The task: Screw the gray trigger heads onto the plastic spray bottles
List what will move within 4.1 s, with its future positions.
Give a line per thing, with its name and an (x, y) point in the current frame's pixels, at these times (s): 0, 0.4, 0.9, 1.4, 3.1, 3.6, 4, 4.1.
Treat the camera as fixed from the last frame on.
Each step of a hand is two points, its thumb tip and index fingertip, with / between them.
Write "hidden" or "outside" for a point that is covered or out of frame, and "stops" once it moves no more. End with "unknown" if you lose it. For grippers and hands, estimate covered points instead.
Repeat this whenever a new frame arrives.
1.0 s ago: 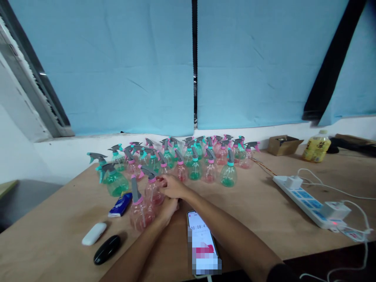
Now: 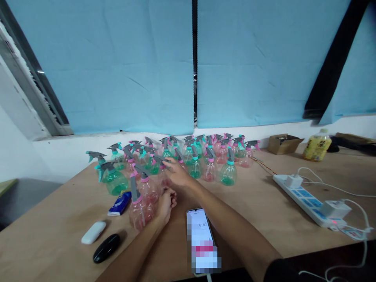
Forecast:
pink spray bottle with gray trigger: (164, 174) (176, 171) (190, 179) hidden (194, 184) (193, 184) (183, 183) (178, 180)
left hand: (174, 192)/(170, 193) (175, 188)/(171, 196) (173, 190)/(169, 196) (174, 188)/(172, 194) (176, 189)/(175, 194) stops
right hand: (166, 171)/(160, 162) (177, 161)/(173, 159) (190, 161)/(192, 157) unknown

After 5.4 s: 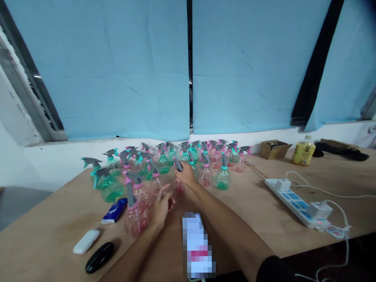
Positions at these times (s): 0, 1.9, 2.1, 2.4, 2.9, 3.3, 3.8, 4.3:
pink spray bottle with gray trigger: (181, 180) (185, 187) (185, 187) (185, 187) (184, 183) (184, 183) (176, 175) (175, 175)
left hand: (171, 192)/(169, 186) (173, 192)/(175, 192) (174, 192)/(175, 192) (175, 193)/(176, 193) (177, 194)/(178, 196) stops
right hand: (176, 169)/(175, 167) (180, 177)/(177, 177) unknown

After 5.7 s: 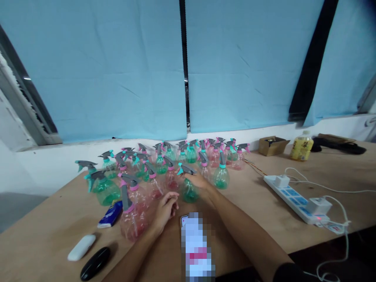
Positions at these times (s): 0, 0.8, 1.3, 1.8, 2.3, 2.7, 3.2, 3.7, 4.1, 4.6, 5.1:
green spray bottle with gray trigger: (189, 187) (189, 189) (189, 189) (189, 190) (188, 189) (189, 185) (188, 174) (189, 171) stops
pink spray bottle with gray trigger: (204, 171) (204, 171) (204, 171) (204, 171) (204, 171) (204, 171) (204, 171) (205, 170) (204, 171) (200, 183) (193, 193)
right hand: (184, 176)/(180, 175) (184, 177)/(177, 174) (184, 178)/(178, 177) (183, 180)/(179, 178) (182, 179)/(179, 177) (187, 183)/(190, 168) (189, 178)/(192, 166) (202, 169)/(209, 156) (200, 167)/(208, 159) (195, 173)/(192, 169) (188, 184)/(185, 186)

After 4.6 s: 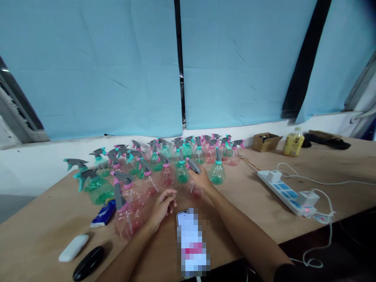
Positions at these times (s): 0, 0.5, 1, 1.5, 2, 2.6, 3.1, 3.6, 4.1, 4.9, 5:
pink spray bottle with gray trigger: (195, 179) (187, 189) (187, 190) (188, 187) (188, 187) (194, 180) (200, 172) (199, 167) stops
right hand: (190, 170)/(187, 166) (183, 181)/(180, 183) (183, 181)/(179, 182) (185, 178)/(179, 178) (184, 179)/(177, 179) (190, 172)/(191, 161) (197, 171)/(202, 160) (197, 171)/(203, 158) (197, 171)/(203, 159) (220, 159)/(226, 148) unknown

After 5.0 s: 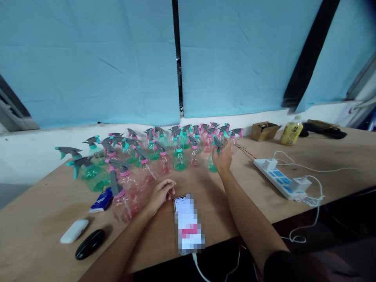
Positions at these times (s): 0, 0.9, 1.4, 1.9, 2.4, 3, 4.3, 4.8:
green spray bottle with gray trigger: (212, 160) (186, 177) (183, 177) (183, 177) (183, 176) (183, 177) (205, 167) (210, 160)

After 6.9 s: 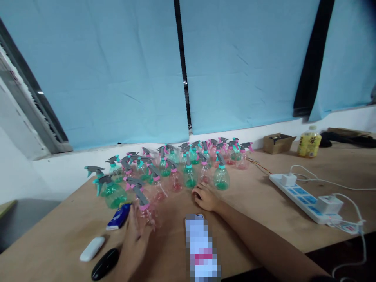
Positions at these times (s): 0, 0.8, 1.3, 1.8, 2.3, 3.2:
right hand: (197, 197)/(193, 195) (192, 193)/(192, 177) (183, 182)/(180, 177) (186, 183)/(185, 188) unknown

